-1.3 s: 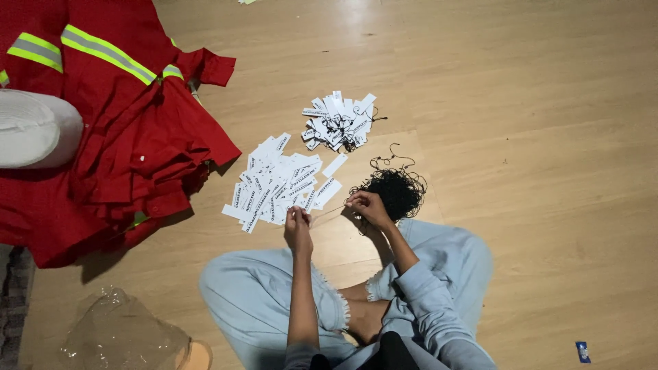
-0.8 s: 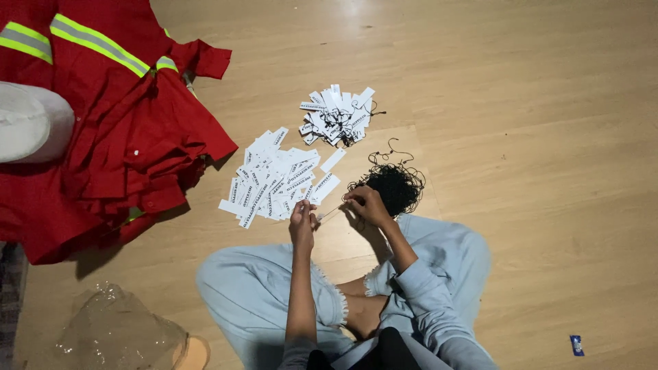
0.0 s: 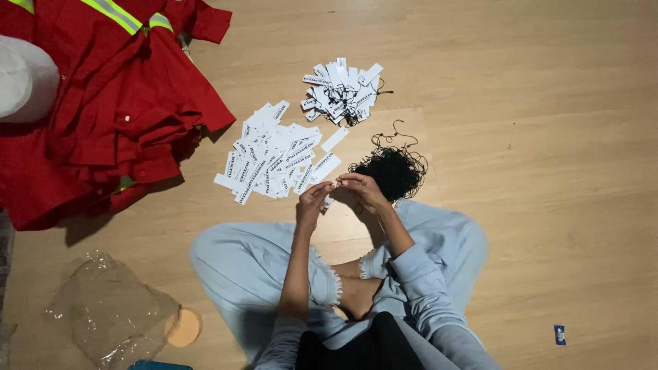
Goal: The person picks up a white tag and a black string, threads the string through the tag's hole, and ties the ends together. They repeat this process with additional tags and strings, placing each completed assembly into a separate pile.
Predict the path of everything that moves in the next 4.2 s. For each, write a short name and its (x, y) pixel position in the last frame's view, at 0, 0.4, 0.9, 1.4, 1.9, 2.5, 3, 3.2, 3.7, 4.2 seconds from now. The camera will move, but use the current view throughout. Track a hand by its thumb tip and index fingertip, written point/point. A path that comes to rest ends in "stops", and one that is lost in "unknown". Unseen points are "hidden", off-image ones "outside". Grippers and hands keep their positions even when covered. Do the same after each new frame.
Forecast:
white paper tag: (326, 203) (328, 204) (329, 206) (329, 206) (330, 205) (329, 207) (323, 190) (340, 161) (340, 70) hidden
black string: (334, 186) (335, 186) (335, 187) (334, 189) (334, 188) (333, 190) (334, 178) (344, 140) (352, 84) hidden
left hand: (329, 187)/(330, 183) (331, 188)/(330, 185) (335, 190)/(335, 189) (334, 190)/(334, 189) (333, 190)/(333, 189) (335, 190)/(334, 190) (321, 183)/(320, 182) (311, 180)/(310, 180) (340, 188)/(338, 182) (387, 234)/(386, 240)
right hand: (343, 183)/(340, 176) (342, 182)/(339, 178) (335, 184)/(336, 180) (336, 184)/(337, 179) (335, 182)/(336, 178) (332, 190)/(330, 185) (342, 174)/(338, 173) (347, 134)/(348, 129) (355, 83)/(359, 82) (365, 119)/(366, 118)

